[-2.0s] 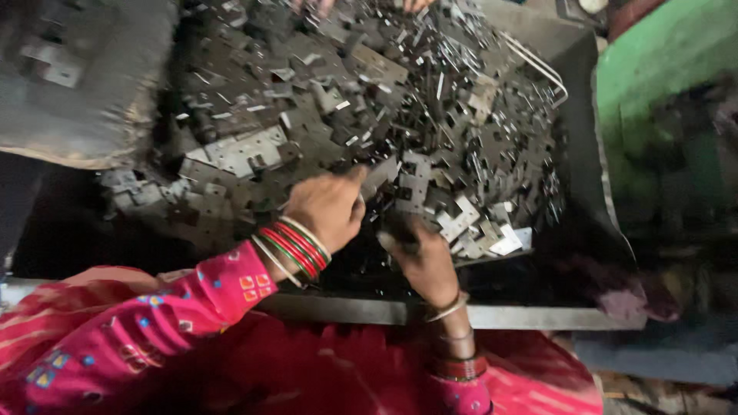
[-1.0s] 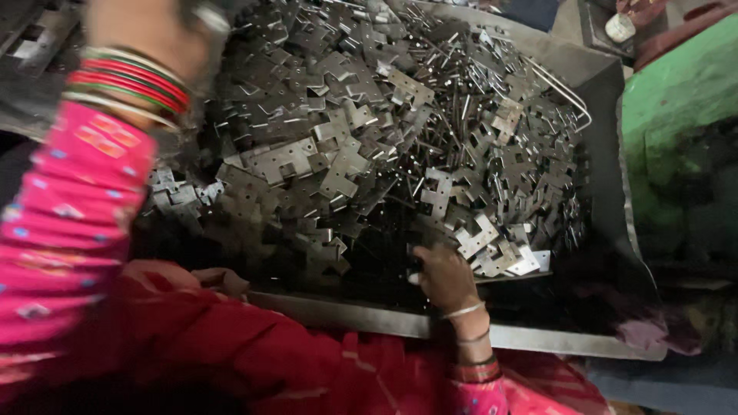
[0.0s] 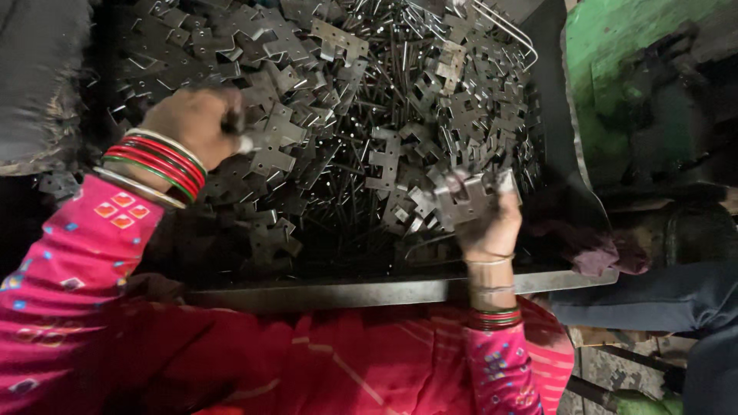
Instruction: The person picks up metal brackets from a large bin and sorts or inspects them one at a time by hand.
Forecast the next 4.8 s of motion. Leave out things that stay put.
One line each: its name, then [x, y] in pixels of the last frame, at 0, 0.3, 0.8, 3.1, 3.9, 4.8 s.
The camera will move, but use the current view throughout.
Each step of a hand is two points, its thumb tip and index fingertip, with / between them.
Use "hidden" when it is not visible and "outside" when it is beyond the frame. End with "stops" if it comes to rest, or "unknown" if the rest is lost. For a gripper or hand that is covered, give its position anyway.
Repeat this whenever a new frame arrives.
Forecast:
steel hinge bracket: [234, 115] [290, 124] [287, 129] outside hidden hidden
notched metal bracket: [464, 199] [354, 236] [416, 200] hidden hidden hidden
notched metal bracket: hidden hidden hidden [444, 174] [335, 249] [397, 208]
steel hinge bracket: hidden hidden hidden hidden [268, 100] [345, 160]
left hand: [248, 144]/[230, 127] [281, 136]/[269, 115] [275, 133]/[273, 117] unknown
right hand: [486, 184]/[474, 185] [356, 249]/[360, 232] [402, 207]/[405, 191] [449, 189]/[454, 177] [352, 263]/[337, 248] [414, 191]/[403, 181]

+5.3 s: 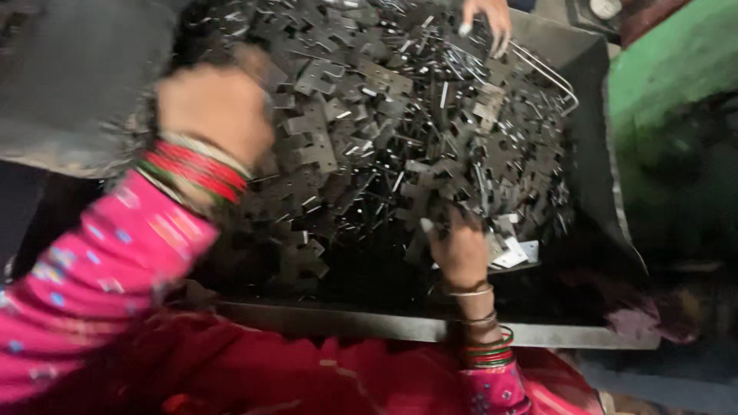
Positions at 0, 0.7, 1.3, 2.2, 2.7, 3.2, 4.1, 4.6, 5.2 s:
steel hinge bracket: [259, 67] [61, 50] hidden hidden hidden hidden hidden hidden hidden
notched metal bracket: hidden [480, 208] [429, 226] [494, 211] [402, 226] hidden hidden hidden hidden
steel hinge bracket: hidden hidden [328, 128] [356, 133] [394, 233] [356, 178] [77, 46] [77, 46] hidden
notched metal bracket: hidden hidden hidden hidden hidden hidden [433, 208] [432, 216] [363, 282]
left hand: [241, 113]/[237, 85] [303, 147]/[301, 121] [332, 155]/[339, 138] [330, 135]/[332, 101] [398, 244]/[397, 215] [339, 178]/[336, 149] [214, 88]/[183, 60] [279, 169]/[290, 154] [345, 173]/[348, 158]
right hand: [423, 221]/[445, 204] [475, 205]/[477, 189] [428, 220]/[426, 216] [469, 210]/[469, 209] [417, 227]/[404, 215] [445, 228]/[456, 208] [468, 202]/[464, 195] [442, 217]/[434, 204] [362, 296]/[366, 277]

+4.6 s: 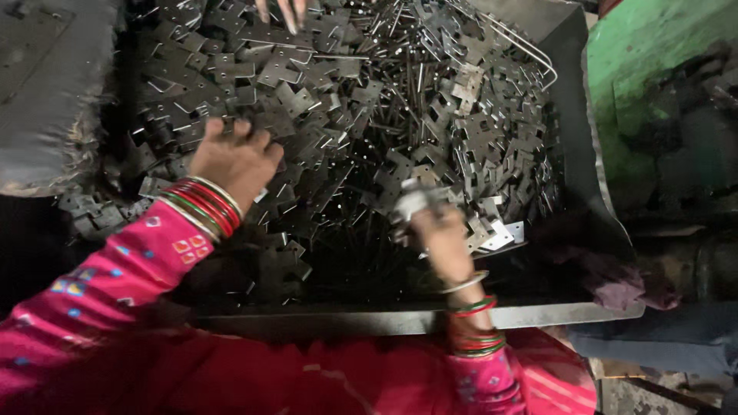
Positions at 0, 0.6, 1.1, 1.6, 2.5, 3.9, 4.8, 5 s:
notched metal bracket: [413, 207] [348, 278] [358, 277] [433, 219] hidden hidden hidden hidden
steel hinge bracket: hidden [314, 152] [305, 154] [324, 169] [341, 209] hidden hidden hidden
notched metal bracket: hidden hidden hidden hidden hidden [450, 235] [444, 206] [393, 215]
steel hinge bracket: hidden hidden hidden hidden hidden hidden [350, 183] [345, 165]
left hand: [252, 168]/[262, 152] [319, 169]/[322, 153] [309, 160]/[306, 136] [323, 167]/[326, 157] [334, 204]/[338, 188] unknown
right hand: [422, 209]/[414, 195] [347, 293]/[350, 273] [360, 294]/[357, 267] [455, 192]/[448, 186] [432, 245]/[426, 220] [454, 239]/[443, 218] [472, 188]/[446, 187] [382, 212]/[393, 213]

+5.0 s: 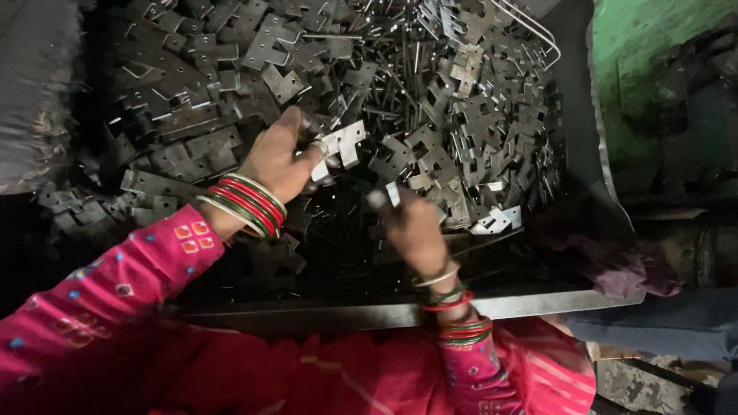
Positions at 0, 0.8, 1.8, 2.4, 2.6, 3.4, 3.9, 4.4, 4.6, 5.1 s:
steel hinge bracket: [337, 150] [365, 208] hidden hidden hidden hidden hidden hidden hidden hidden
notched metal bracket: hidden hidden [389, 201] [381, 216] [333, 262] [446, 181] hidden hidden hidden hidden
steel hinge bracket: hidden hidden hidden hidden [302, 171] [275, 123] [333, 172] [264, 103] [219, 85] [91, 66]
notched metal bracket: hidden hidden hidden hidden hidden hidden hidden [388, 163] [393, 168] [414, 164]
left hand: [318, 149]/[311, 135] [371, 227]/[361, 184] [46, 8]/outside [297, 230]/[288, 229] [312, 215]/[309, 211] [278, 111]/[280, 95] [326, 188]/[326, 159] [260, 131]/[261, 94] [234, 120]/[242, 81] outside
right hand: [376, 198]/[388, 199] [396, 206]/[382, 195] [386, 231]/[399, 205] [362, 235]/[363, 217] [333, 286]/[344, 267] [478, 164]/[460, 163] [359, 214]/[358, 191] [366, 213]/[374, 181] [370, 219]/[380, 187] [433, 172]/[437, 162]

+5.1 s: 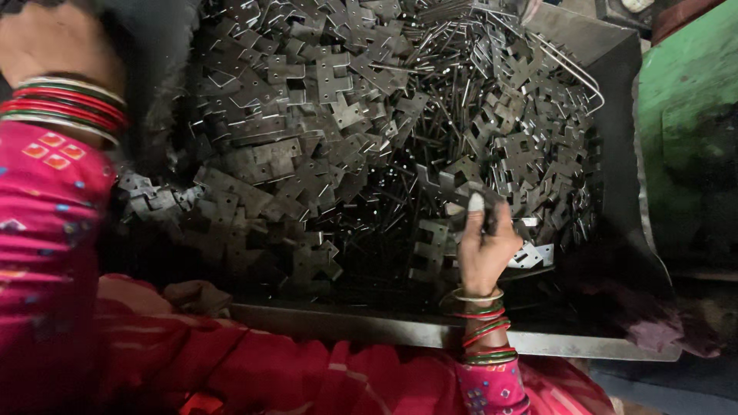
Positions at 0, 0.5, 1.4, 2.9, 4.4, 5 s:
steel hinge bracket: [198, 79] [96, 53] hidden hidden hidden hidden
notched metal bracket: [457, 191] [559, 184] [354, 231] hidden hidden hidden
shiny notched metal bracket: hidden hidden [318, 212] [318, 212] [343, 161] [388, 220]
notched metal bracket: hidden hidden hidden [434, 249] [347, 233] [405, 224]
left hand: [67, 30]/[68, 34] [337, 254]/[337, 248] [323, 167]/[327, 150] [104, 10]/[87, 23] [352, 150]/[356, 135] [392, 251]/[379, 213]
right hand: [476, 201]/[480, 192] [541, 221]/[547, 199] [347, 242]/[357, 234] [439, 246]/[448, 216] [356, 247]/[354, 227] [416, 223]/[397, 211]

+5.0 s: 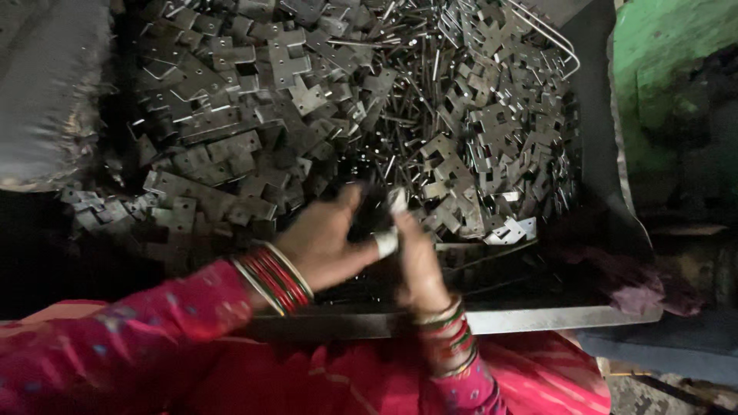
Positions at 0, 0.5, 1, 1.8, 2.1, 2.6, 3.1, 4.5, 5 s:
steel hinge bracket: hidden hidden hidden [355, 174] [326, 166] [330, 177] [369, 196] [27, 12] [27, 12]
notched metal bracket: hidden hidden [422, 226] [373, 230] [345, 245] [453, 201] [384, 209] hidden hidden
notched metal bracket: hidden hidden hidden hidden hidden hidden hidden [440, 178] [438, 195]
left hand: [373, 242]/[358, 204] [165, 63]/[158, 48] [110, 23]/[96, 19] [346, 185]/[331, 169] [321, 126]/[329, 129] [338, 169]/[338, 150] [365, 220]/[361, 198] [190, 49]/[161, 35] [271, 149]/[265, 144]
right hand: [398, 211]/[378, 200] [413, 233]/[444, 220] [412, 242]/[433, 223] [362, 239]/[373, 222] [356, 254]/[355, 244] [428, 201]/[431, 190] [396, 212]/[382, 197] [456, 193]/[456, 179] [423, 196]/[422, 185]

